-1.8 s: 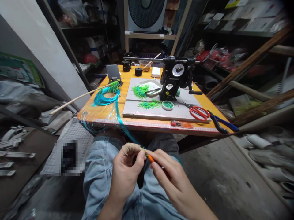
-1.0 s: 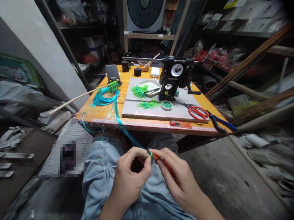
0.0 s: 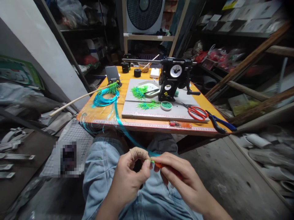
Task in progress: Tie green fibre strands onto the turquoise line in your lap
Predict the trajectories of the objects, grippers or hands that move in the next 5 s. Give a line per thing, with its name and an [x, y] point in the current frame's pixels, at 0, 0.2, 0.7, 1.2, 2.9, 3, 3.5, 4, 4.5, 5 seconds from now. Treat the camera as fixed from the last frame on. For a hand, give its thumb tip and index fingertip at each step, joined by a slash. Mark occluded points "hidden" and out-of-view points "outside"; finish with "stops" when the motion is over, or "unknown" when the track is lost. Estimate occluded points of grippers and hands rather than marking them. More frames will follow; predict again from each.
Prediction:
orange-handled needle tool: [164, 167] [160, 164] [153, 156] [151, 160] [219, 145] [210, 155] [180, 171] [174, 165] [219, 118] [208, 125]
green fibre strand: [152, 161] [150, 161] [148, 151] [146, 154] [148, 151] [148, 151] [152, 156] [154, 156] [150, 151] [145, 152]
blue and black pliers: [219, 122] [219, 122] [219, 122] [219, 122] [206, 142] [199, 151] [170, 167] [164, 161] [222, 116] [220, 120]
red-handled scissors: [193, 111] [193, 111] [193, 111] [193, 111] [193, 111] [193, 111] [193, 111] [193, 111] [193, 111] [198, 125]
left hand: [149, 160]/[149, 165] [148, 159]/[149, 164] [144, 153]/[146, 155] [144, 153]/[142, 158] [140, 151]/[138, 160] [141, 151]/[139, 161] [144, 154]/[143, 163] [152, 165]/[158, 179] [148, 153]/[151, 166] [142, 152]/[145, 169]
right hand: [163, 168]/[150, 161] [170, 166]/[150, 162] [158, 163]/[148, 151] [152, 164]/[144, 161] [199, 153]/[194, 145] [199, 153]/[194, 145] [168, 173]/[164, 164] [166, 167]/[162, 162] [212, 112]/[217, 115] [195, 126]/[191, 117]

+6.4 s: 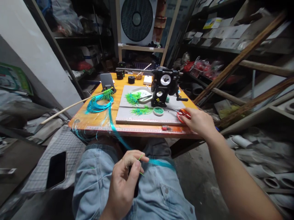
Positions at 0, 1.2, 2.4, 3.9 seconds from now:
green fibre strand: [140, 159] [150, 161] [150, 160] [151, 168]
orange-red lighter: [172, 128] [161, 169] [159, 170] [172, 130]
left hand: [136, 159]/[142, 175] [147, 167]/[151, 180] [147, 167]/[151, 180] [142, 169]/[146, 163]
right hand: [181, 116]/[182, 113] [156, 152]/[153, 173] [156, 149]/[149, 172] [159, 171]/[157, 173]

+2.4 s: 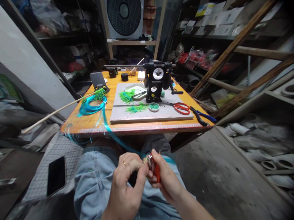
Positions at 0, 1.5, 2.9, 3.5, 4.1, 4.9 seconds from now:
orange-handled needle tool: hidden [174, 175] [155, 171] [49, 141] [71, 133] [96, 125]
green fibre strand: [145, 159] [147, 168] [136, 167] [20, 147] hidden hidden
orange-red lighter: [155, 169] [168, 125] stops
left hand: [143, 166]/[147, 179] [137, 169]/[141, 163] [129, 172]/[129, 171] outside outside [27, 165]/[21, 162]
right hand: [151, 147]/[146, 171] [155, 170]/[153, 172] [140, 168]/[138, 172] [35, 145]/[30, 150] [46, 125]/[47, 128] [75, 127]/[86, 134]

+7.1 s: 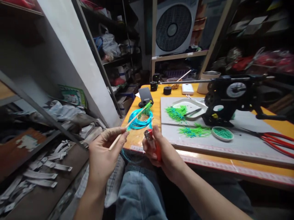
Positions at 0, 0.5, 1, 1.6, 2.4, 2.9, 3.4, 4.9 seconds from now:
orange-red lighter: [154, 144] [143, 137] [139, 139] [144, 137] [141, 139] [140, 139] [138, 139] hidden
left hand: [127, 134]/[124, 131] [127, 133]/[126, 130] [128, 133]/[126, 130] [127, 132]/[125, 130] [129, 133]/[126, 130] [128, 133]/[126, 129] [128, 133]/[126, 129] [116, 140]/[112, 130]
right hand: [151, 125]/[146, 149] [139, 122]/[138, 141] [135, 123]/[135, 144] [141, 120]/[139, 141] [138, 121]/[136, 142] [137, 124]/[135, 144] [135, 124]/[134, 144] unknown

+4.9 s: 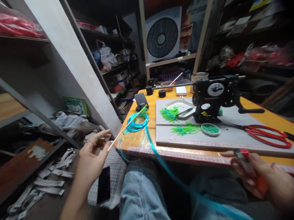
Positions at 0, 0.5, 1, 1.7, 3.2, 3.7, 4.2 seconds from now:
orange-handled needle tool: hidden [281, 176] [259, 173] outside [192, 128] [207, 132] [243, 213]
orange-red lighter: hidden [249, 154] [245, 158] [250, 161] stops
green fibre strand: hidden hidden hidden hidden hidden [189, 125] [200, 179]
left hand: [113, 141]/[110, 133] [126, 130]/[125, 123] [131, 188]/[128, 180] [175, 183]/[172, 187] unknown

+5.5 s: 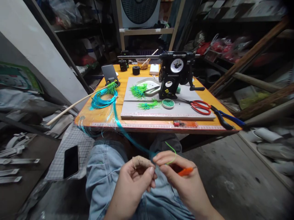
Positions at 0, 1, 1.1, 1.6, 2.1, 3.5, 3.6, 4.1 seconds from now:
orange-handled needle tool: [185, 172] [171, 169] [171, 169] [172, 169] [173, 170] [184, 179] [185, 179] [194, 139]
green fibre strand: [174, 156] [160, 153] [160, 153] [161, 154] [162, 154] [162, 185] [162, 186] [153, 175]
left hand: [154, 167]/[153, 171] [158, 166]/[150, 171] [157, 167]/[150, 172] [157, 168]/[150, 172] [157, 168]/[149, 172] [154, 175]/[155, 182] [151, 173]/[152, 180] [143, 166]/[142, 170]
right hand: [158, 164]/[157, 167] [155, 160]/[154, 155] [155, 160]/[154, 156] [154, 161]/[154, 156] [153, 162]/[154, 155] [168, 185]/[154, 161] [167, 186]/[155, 161] [181, 135]/[181, 124]

